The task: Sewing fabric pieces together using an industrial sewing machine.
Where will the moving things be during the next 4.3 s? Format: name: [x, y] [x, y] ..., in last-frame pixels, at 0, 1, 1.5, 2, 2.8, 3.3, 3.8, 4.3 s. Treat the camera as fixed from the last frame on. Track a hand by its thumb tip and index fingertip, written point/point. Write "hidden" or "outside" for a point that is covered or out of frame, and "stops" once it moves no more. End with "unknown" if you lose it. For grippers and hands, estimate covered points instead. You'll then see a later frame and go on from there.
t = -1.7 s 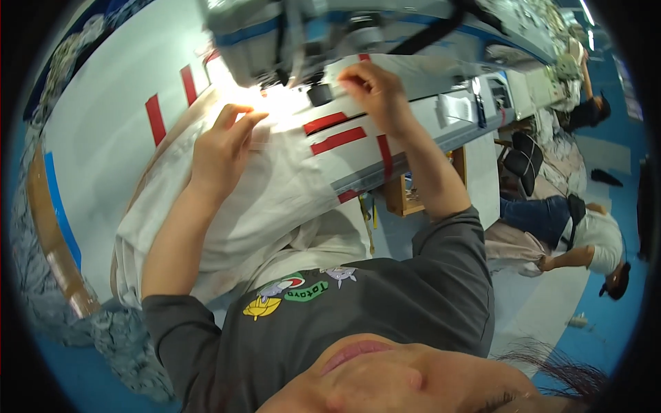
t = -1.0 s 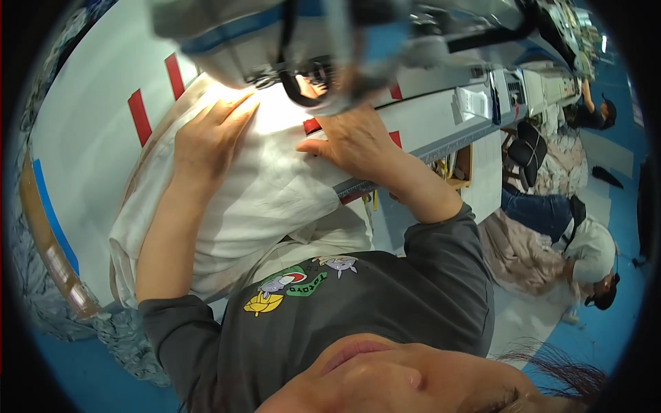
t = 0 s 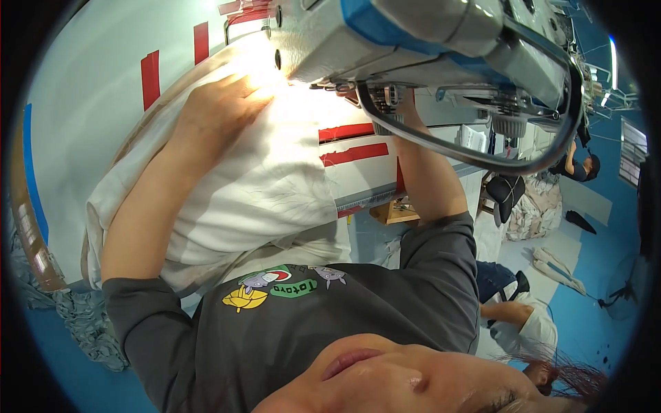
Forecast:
white floral and beige layered fabric: [243, 176] [230, 226] [208, 217] [215, 216] [239, 210] [235, 167] [227, 139] [238, 127]
left hand: [254, 104]/[270, 91] [219, 174]/[212, 123] [296, 264]/[282, 266] [293, 280]/[288, 281] [277, 144]/[274, 131] outside outside outside
right hand: [351, 83]/[341, 76] [279, 298]/[261, 279] [287, 290]/[280, 286] [282, 252]/[276, 236] [314, 256]/[301, 253] [317, 249]/[307, 248] [314, 211]/[302, 208] [312, 169]/[307, 172]

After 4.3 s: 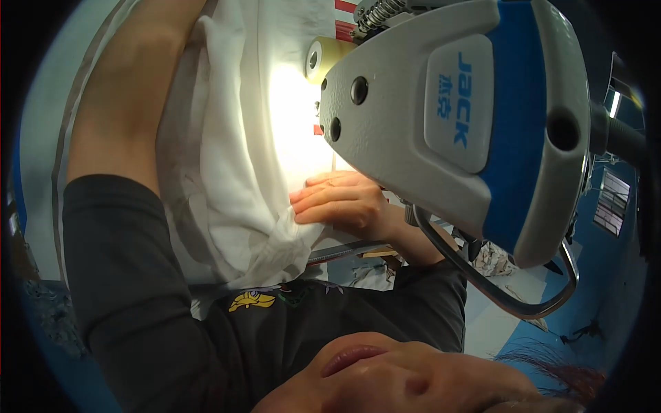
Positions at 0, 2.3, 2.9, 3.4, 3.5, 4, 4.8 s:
white floral and beige layered fabric: [232, 155] [182, 286] [201, 271] [209, 295] [212, 296] [188, 239] [224, 196]
left hand: outside [85, 182]/[77, 152] [232, 286]/[211, 266] [182, 299]/[181, 285] [225, 327]/[220, 316] [282, 301]/[272, 304] outside
right hand: [311, 219]/[303, 220] [238, 351]/[228, 332] [264, 281]/[263, 246] [261, 322]/[253, 314] [263, 320]/[260, 315] [281, 320]/[286, 316] [296, 295]/[291, 293]

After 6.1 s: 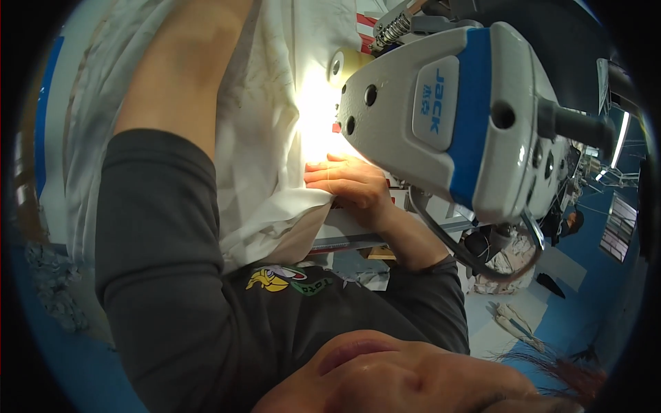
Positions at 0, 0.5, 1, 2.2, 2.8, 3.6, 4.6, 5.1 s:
white floral and beige layered fabric: [258, 150] [211, 223] [173, 263] [141, 335] [110, 307] [163, 227] [137, 334] [148, 344]
left hand: outside [144, 153]/[132, 99] [178, 274]/[160, 265] unknown
right hand: [320, 202]/[311, 190] [367, 167]/[362, 147] [195, 330]/[152, 299] [69, 318]/[61, 253] unknown

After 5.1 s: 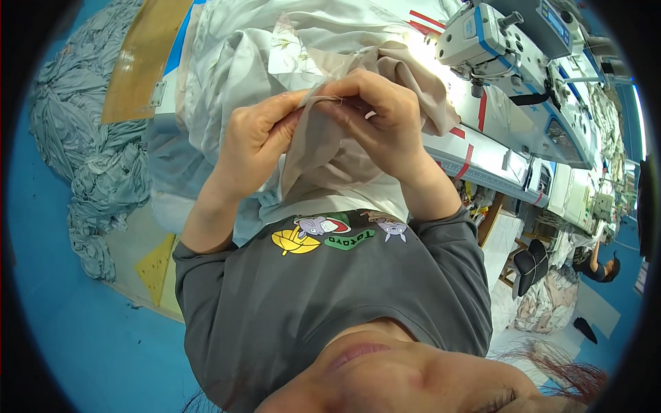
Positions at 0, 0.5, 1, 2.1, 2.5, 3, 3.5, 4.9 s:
white floral and beige layered fabric: [310, 93] [351, 77] [277, 136] [280, 215] [293, 125] [325, 110] [323, 127] [350, 99]
left hand: [297, 114]/[315, 94] [297, 133]/[288, 126] [76, 219]/[83, 205] [140, 284]/[145, 269] [325, 199]/[328, 196] [286, 154]/[297, 154] [357, 243]/[360, 240] unknown
right hand: [325, 109]/[323, 94] [299, 126]/[311, 115] [348, 164]/[348, 149] [346, 201]/[338, 197] [350, 224]/[344, 220] [373, 216]/[368, 216] [374, 221]/[377, 223] [399, 188]/[398, 177]

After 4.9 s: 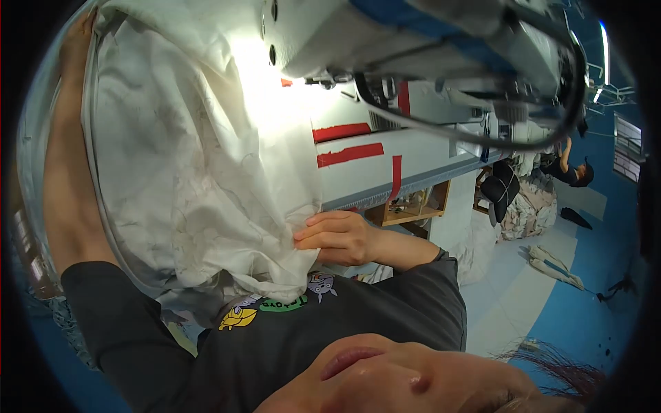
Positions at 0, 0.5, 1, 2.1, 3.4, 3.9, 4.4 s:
white floral and beige layered fabric: [201, 165] [186, 94] [125, 111] [197, 255] [201, 120] [187, 135] [149, 317]
right hand: [313, 254]/[305, 247] [305, 195]/[307, 194] [298, 173]/[292, 167] [302, 279]/[300, 279] [308, 201]/[302, 194] [306, 164]/[286, 156] [247, 236]/[235, 235]

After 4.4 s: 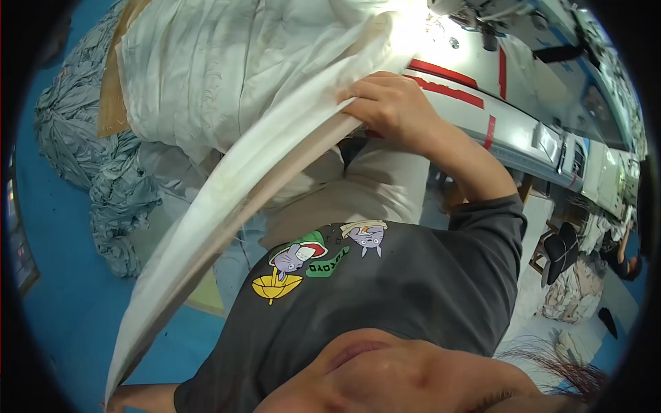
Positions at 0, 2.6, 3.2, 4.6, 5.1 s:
white floral and beige layered fabric: [258, 103] [251, 85] [279, 124] [339, 39] [304, 12]
left hand: [37, 238]/[27, 233] [39, 290]/[37, 292] [82, 252]/[74, 241] outside outside
right hand: [362, 117]/[354, 110] [280, 171]/[273, 161] [374, 189]/[363, 186] [414, 130]/[416, 119] [419, 97]/[426, 92]

